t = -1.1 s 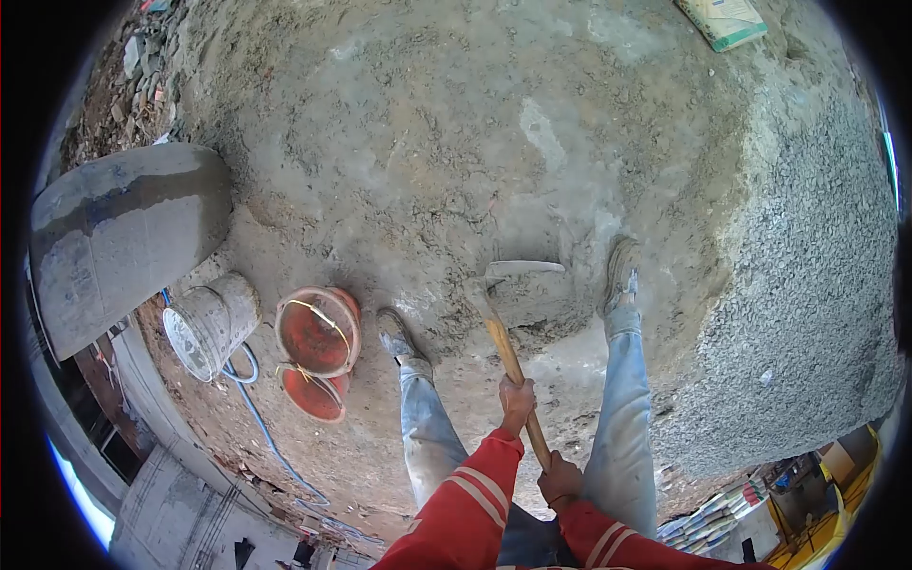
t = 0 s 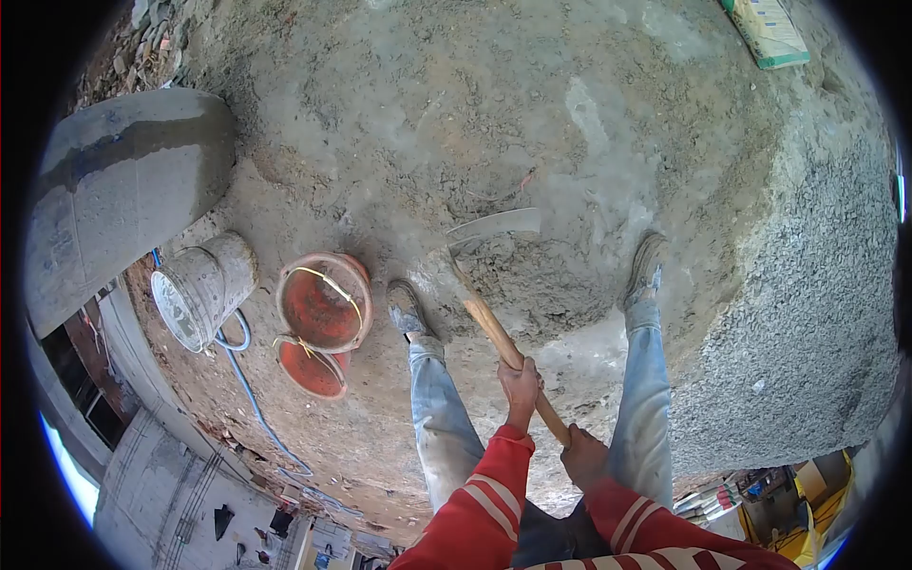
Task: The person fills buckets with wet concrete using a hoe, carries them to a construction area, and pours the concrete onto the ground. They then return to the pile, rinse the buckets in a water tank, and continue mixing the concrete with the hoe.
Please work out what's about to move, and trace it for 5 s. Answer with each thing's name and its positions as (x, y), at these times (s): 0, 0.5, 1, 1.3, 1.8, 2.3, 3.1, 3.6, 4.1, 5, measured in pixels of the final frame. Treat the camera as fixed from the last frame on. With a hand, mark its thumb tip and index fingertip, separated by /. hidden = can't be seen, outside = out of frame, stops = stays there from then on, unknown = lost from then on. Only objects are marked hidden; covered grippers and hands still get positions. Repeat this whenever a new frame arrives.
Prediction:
wooden-handled metal hoe: (484, 316) (481, 292) (552, 193) outside (639, 69) (580, 234) (697, 79) (694, 92) (647, 255) (733, 175)
left hand: (528, 351)/(520, 353) (522, 288)/(523, 292) (620, 243)/(605, 240) (622, 200)/(604, 187) (594, 248)/(579, 237) (603, 278)/(593, 275) (867, 379)/(885, 365) (606, 249)/(595, 232) (535, 338)/(530, 317) (717, 211)/(706, 198)
right hand: (567, 442)/(571, 430) (614, 340)/(607, 331) (667, 341)/(671, 335) (672, 96)/(674, 85) (663, 172)/(668, 162) (598, 380)/(607, 366) (712, 199)/(718, 186) (705, 190)/(711, 181) (601, 363)/(607, 359) (698, 274)/(704, 267)

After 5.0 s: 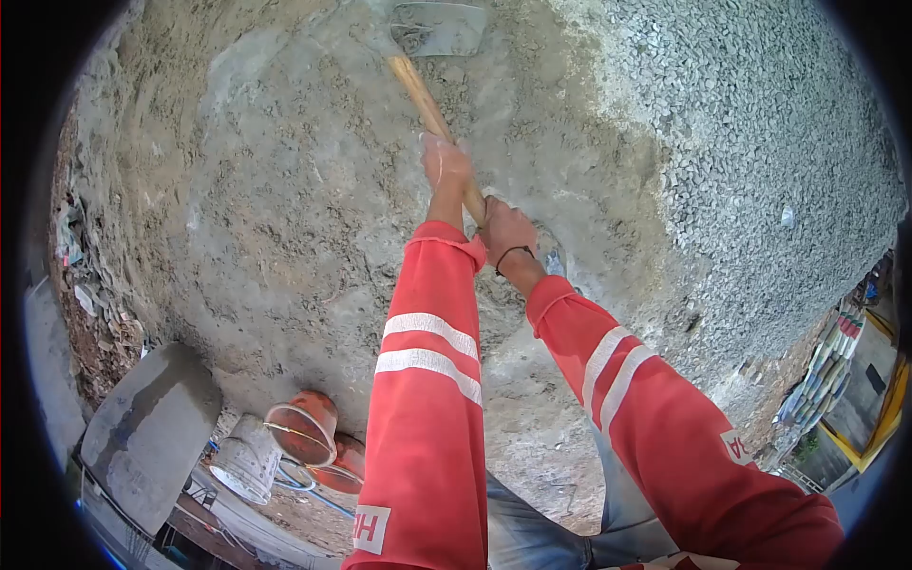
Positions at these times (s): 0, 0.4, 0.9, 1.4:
wooden-handled metal hoe: (419, 94) (428, 241) (446, 409) (363, 390)
left hand: (459, 137)/(441, 138) (453, 253)/(438, 253) (474, 435)/(467, 439) (389, 380)/(397, 386)
right hand: (481, 227)/(489, 210) (480, 397)/(487, 382) (531, 501)/(534, 496) (442, 473)/(446, 457)

